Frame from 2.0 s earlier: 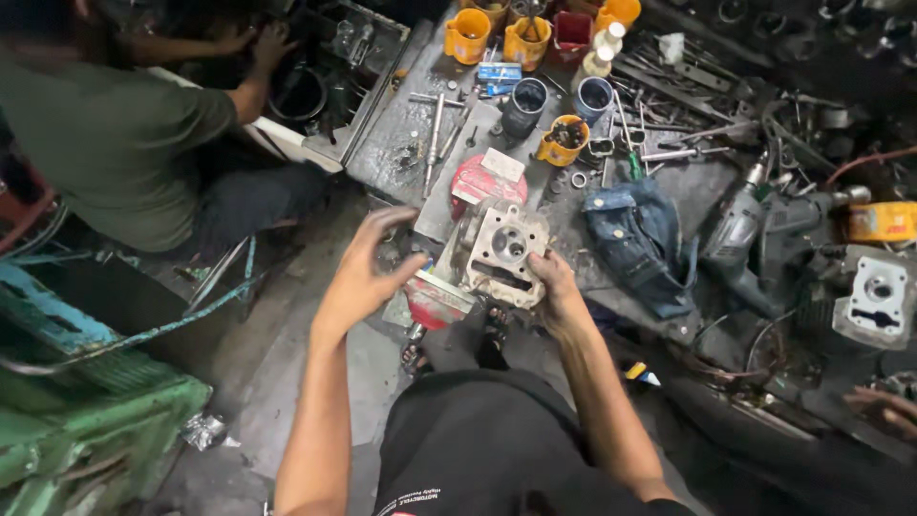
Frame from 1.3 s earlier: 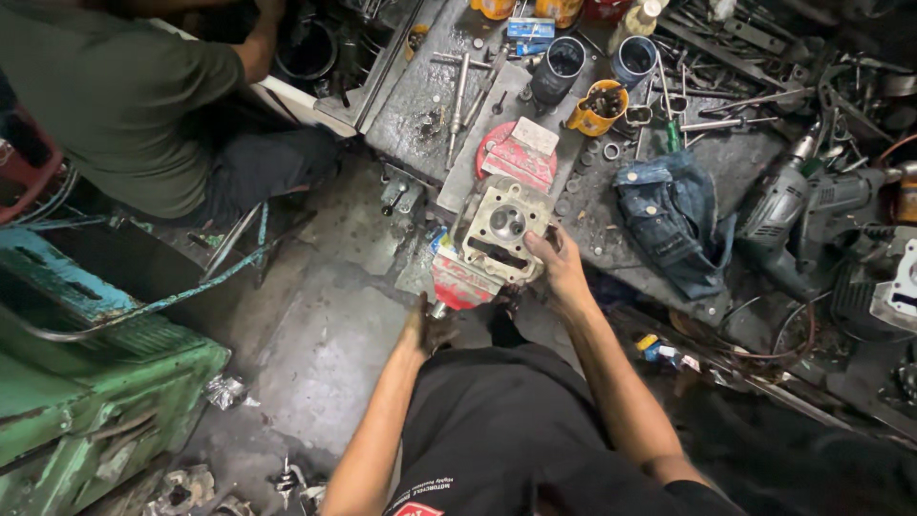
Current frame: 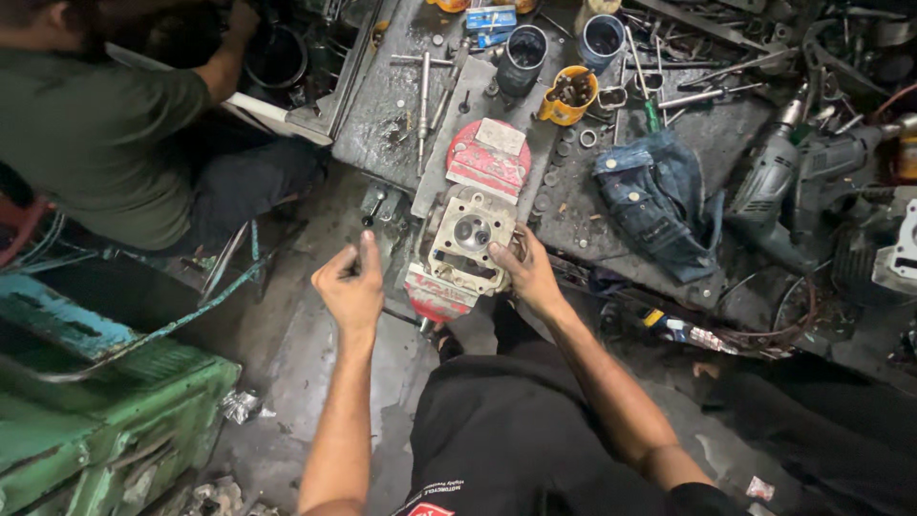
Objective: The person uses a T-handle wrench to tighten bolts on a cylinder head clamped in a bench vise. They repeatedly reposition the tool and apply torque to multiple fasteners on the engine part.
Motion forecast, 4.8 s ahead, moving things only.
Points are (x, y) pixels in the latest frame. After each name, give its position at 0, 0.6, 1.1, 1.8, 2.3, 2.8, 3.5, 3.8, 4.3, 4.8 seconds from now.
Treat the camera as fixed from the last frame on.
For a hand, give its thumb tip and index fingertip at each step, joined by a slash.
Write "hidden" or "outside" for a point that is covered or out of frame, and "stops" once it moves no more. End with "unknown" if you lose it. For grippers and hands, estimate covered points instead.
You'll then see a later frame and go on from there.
aluminium cylinder head: (470, 241) (468, 236) (464, 238) (455, 239) (456, 226) stops
steel vise handle rod: (427, 328) (414, 311) (418, 327) (444, 354) (420, 315) (460, 336) stops
steel engine valve: (480, 236) (479, 229) (473, 231) (467, 231) (468, 217) (468, 217) (474, 201) (477, 192) (481, 305) (431, 361)
left hand: (364, 235)/(354, 274) (370, 247)/(383, 258) (509, 372)/(504, 364) (526, 368)/(515, 369) (505, 313)/(496, 312) (372, 233)/(363, 238) (439, 172)/(434, 212) (422, 168)/(402, 171) (482, 314)/(466, 294) (429, 364)/(420, 366)
right hand: (490, 248)/(496, 221) (493, 237)/(499, 213) (485, 237)/(493, 215) (469, 247)/(476, 216) (489, 261)/(478, 245) (534, 228)/(519, 222) (465, 217)/(446, 183) (493, 203)/(478, 174) (509, 285)/(499, 258) (468, 274)/(436, 256)

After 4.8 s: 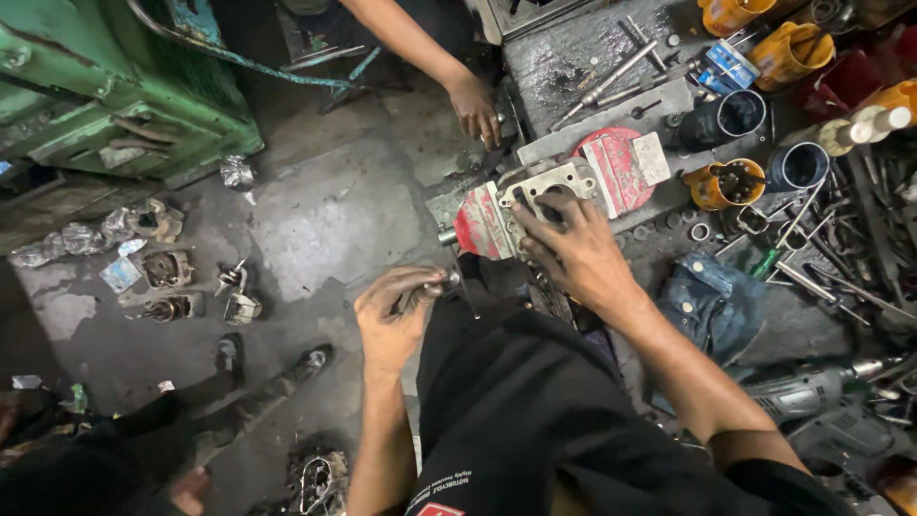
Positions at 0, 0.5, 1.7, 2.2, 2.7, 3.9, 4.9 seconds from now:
steel engine valve: (444, 281) (468, 241) (476, 258) (446, 267) (466, 269) (561, 301) (523, 305)
left hand: (440, 281)/(433, 276) (458, 242)/(451, 235) (473, 256)/(472, 249) (440, 266)/(435, 256) (453, 270)/(451, 255) (539, 315)/(538, 316) (513, 316)/(501, 311)
right hand: (526, 247)/(519, 211) (648, 246)/(598, 218) (536, 264)/(546, 219) (503, 274)/(499, 233) (637, 225)/(549, 214) (596, 317)/(562, 250) (583, 278)/(577, 247)

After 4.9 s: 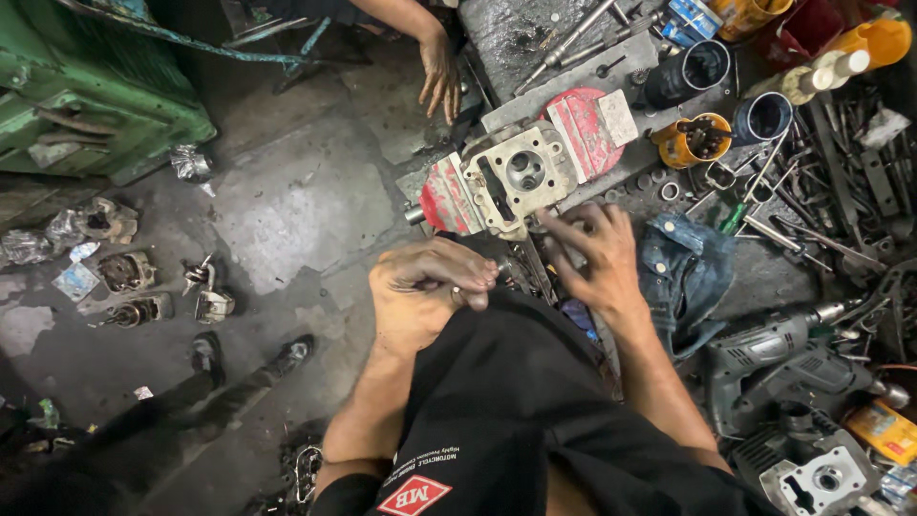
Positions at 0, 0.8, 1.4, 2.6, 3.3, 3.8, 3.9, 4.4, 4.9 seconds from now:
steel engine valve: (494, 275) (494, 276) (499, 275) (454, 271) (526, 274) (548, 289) (548, 290) (546, 289) (537, 279)
left hand: (485, 287)/(473, 283) (483, 279)/(473, 273) (486, 278)/(479, 272) (444, 277)/(429, 273) (515, 276)/(504, 279) (530, 304)/(518, 300) (528, 300)/(521, 303) (517, 309)/(519, 312) (516, 293)/(503, 291)
right hand: (556, 247)/(548, 215) (551, 262)/(548, 217) (539, 261)/(541, 216) (509, 245)/(507, 225) (623, 287)/(553, 246) (558, 311)/(536, 237) (566, 325)/(534, 256) (561, 313)/(558, 272) (559, 312)/(559, 270)

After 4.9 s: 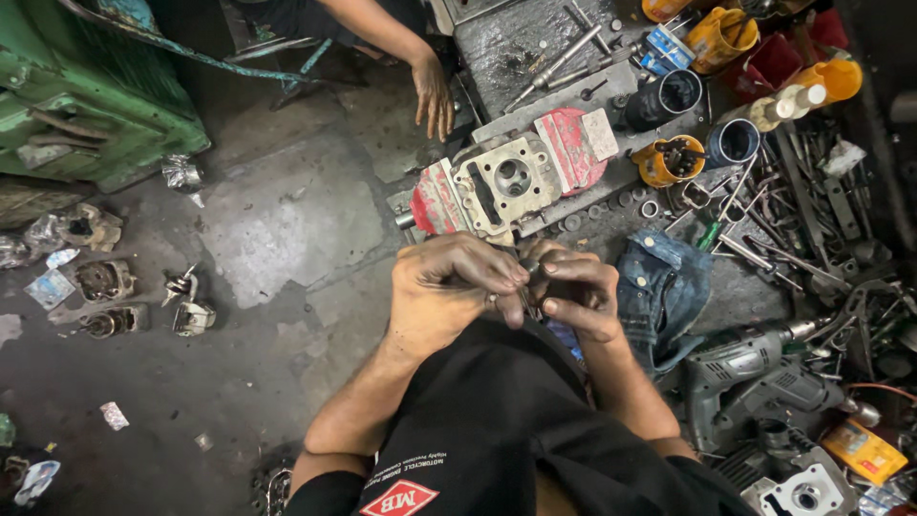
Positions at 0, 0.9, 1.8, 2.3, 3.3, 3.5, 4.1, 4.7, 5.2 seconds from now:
steel engine valve: (527, 275) (518, 268) (530, 266) (529, 260) (545, 242) (554, 247) (566, 245) (571, 254) (575, 265)
left hand: (507, 287)/(495, 284) (504, 285)/(466, 282) (506, 278)/(480, 276) (511, 264)/(478, 264) (525, 232)/(524, 232) (537, 232)/(540, 238) (560, 246)/(542, 232) (557, 244)/(546, 237) (556, 244)/(554, 245)
right hand: (549, 311)/(549, 267) (517, 314)/(526, 290) (539, 297)/(525, 272) (540, 285)/(536, 240) (554, 276)/(562, 230) (556, 284)/(561, 233) (573, 287)/(581, 243) (571, 285)/(579, 241) (569, 289)/(575, 248)

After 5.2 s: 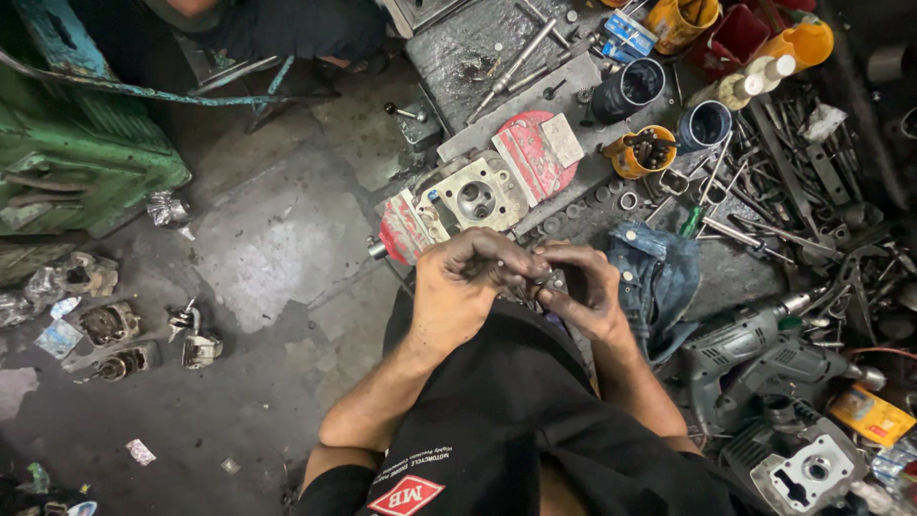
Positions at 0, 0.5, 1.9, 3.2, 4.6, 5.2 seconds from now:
steel engine valve: (546, 278) (539, 278) (447, 242) (478, 199) (481, 192) (485, 190)
left hand: (519, 266)/(518, 267) (522, 278)/(508, 268) (445, 263)/(415, 261) (397, 212)/(389, 201) (472, 144)/(467, 159) (477, 144)/(456, 125)
right hand: (546, 297)/(547, 256) (549, 301)/(548, 261) (520, 289)/(531, 273) (502, 212)/(486, 204) (478, 212)/(481, 193) (486, 213)/(488, 193)

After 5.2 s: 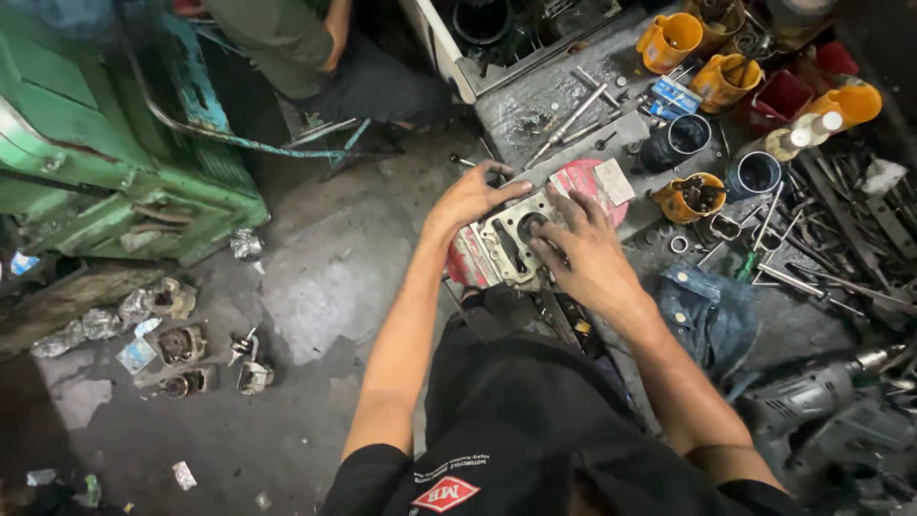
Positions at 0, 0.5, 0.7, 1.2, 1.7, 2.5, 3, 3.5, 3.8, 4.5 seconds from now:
steel engine valve: (534, 228) (537, 234) (534, 233) (537, 237) (536, 233) (692, 296) (674, 256) hidden hidden hidden
blue denim rag: (706, 315) (706, 315) (706, 315) (706, 315) (706, 315) (706, 315) (706, 315) (706, 315) (706, 315) (709, 369)
left hand: (526, 191)/(508, 176) (529, 193)/(510, 187) (525, 191)/(506, 180) (528, 194)/(503, 181) (528, 191)/(510, 190) (527, 194)/(501, 181) (401, 217)/(388, 218) (402, 319)/(389, 317) (415, 347)/(400, 346) (573, 340)/(571, 317)
right hand: (534, 249)/(536, 231) (532, 250)/(534, 236) (534, 254)/(535, 235) (536, 258)/(535, 238) (540, 247)/(532, 234) (638, 262)/(649, 239) (672, 252)/(674, 238) (633, 228)/(648, 216) (653, 294)/(679, 267) (732, 362)/(736, 356)

